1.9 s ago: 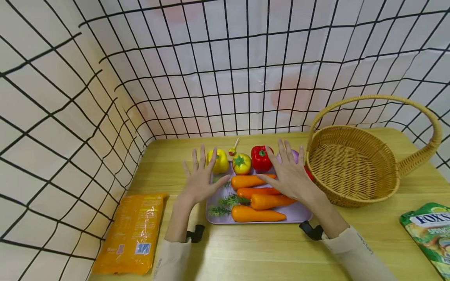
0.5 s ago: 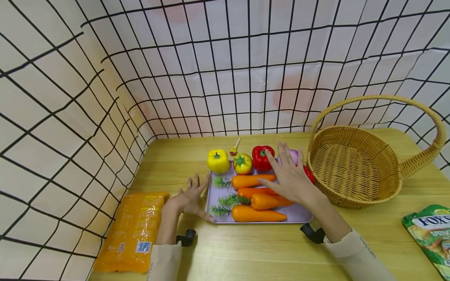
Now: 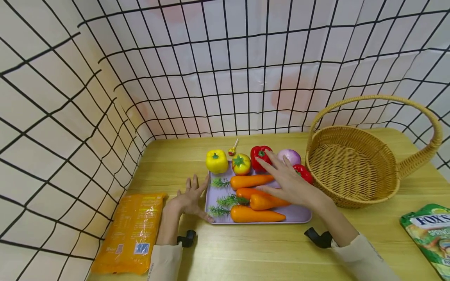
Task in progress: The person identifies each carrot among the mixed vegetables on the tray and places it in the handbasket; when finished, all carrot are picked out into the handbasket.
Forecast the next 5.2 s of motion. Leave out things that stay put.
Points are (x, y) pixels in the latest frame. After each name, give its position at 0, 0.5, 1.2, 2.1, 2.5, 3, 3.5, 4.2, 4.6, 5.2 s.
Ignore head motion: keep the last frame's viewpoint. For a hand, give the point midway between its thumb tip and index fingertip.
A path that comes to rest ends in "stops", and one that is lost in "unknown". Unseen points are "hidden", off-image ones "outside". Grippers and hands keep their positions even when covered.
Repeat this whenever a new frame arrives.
orange carrot with green top: (269, 202) (268, 203) (268, 202) (267, 203) (266, 199) (273, 185) (315, 154) (365, 149) (359, 142) (349, 151)
right hand: (260, 173) (256, 198) (258, 202) (256, 202) (256, 197) (267, 183) (306, 154) (346, 140) (343, 133) (335, 142)

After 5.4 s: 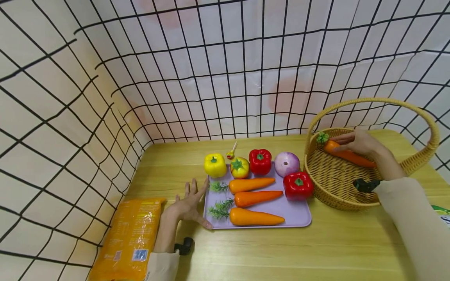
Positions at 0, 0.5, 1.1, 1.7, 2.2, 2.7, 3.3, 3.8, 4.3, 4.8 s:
right hand: (333, 145) (333, 145) (333, 145) (334, 134) (328, 146) (283, 183) (251, 208) (246, 212) stops

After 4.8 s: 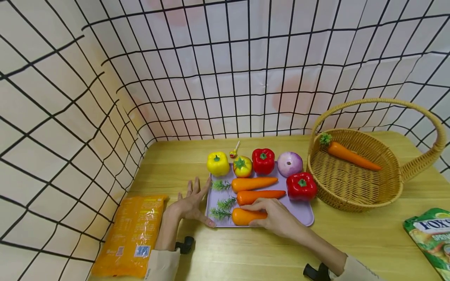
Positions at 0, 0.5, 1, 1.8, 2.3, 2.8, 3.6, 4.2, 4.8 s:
orange carrot with green top: (256, 217) (256, 217) (257, 217) (299, 183) (338, 159) (355, 156) (355, 147) (348, 157) (345, 164)
right hand: (248, 214) (248, 215) (249, 214) (295, 182) (335, 157) (350, 152) (347, 141) (338, 151) (335, 157)

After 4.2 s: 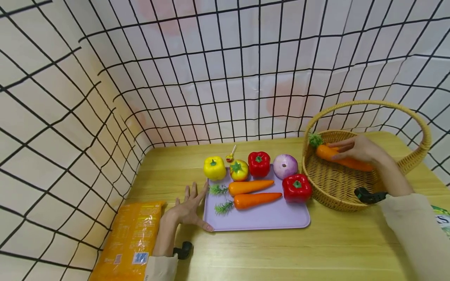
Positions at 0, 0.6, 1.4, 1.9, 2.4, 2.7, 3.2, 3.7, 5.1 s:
right hand: (332, 152) (330, 158) (332, 158) (331, 158) (329, 155) (331, 148) (324, 151) (285, 168) (247, 200)

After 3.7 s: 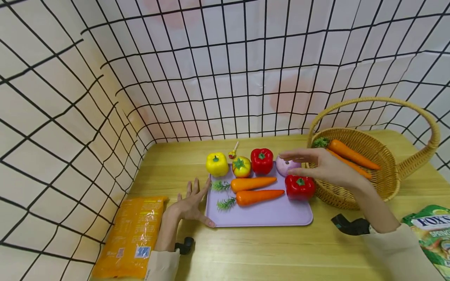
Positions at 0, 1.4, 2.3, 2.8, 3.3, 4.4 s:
darker orange carrot with green top: (257, 197) (256, 199) (255, 204) (255, 206) (255, 205) (300, 168)
right hand: (288, 165) (250, 197) (246, 203) (245, 204) (245, 200) (291, 162)

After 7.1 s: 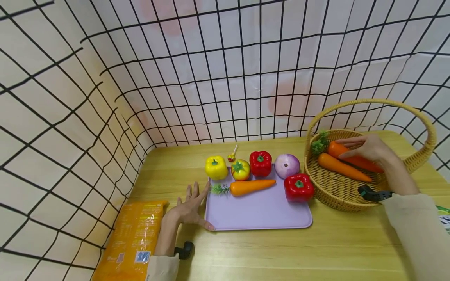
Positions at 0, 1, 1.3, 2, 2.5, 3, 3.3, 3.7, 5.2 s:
darker orange carrot with green top: (353, 157) (347, 166) stops
right hand: (339, 150) (333, 158) (334, 157) (334, 158) (331, 149) (327, 152) (302, 160) (265, 175) (247, 189)

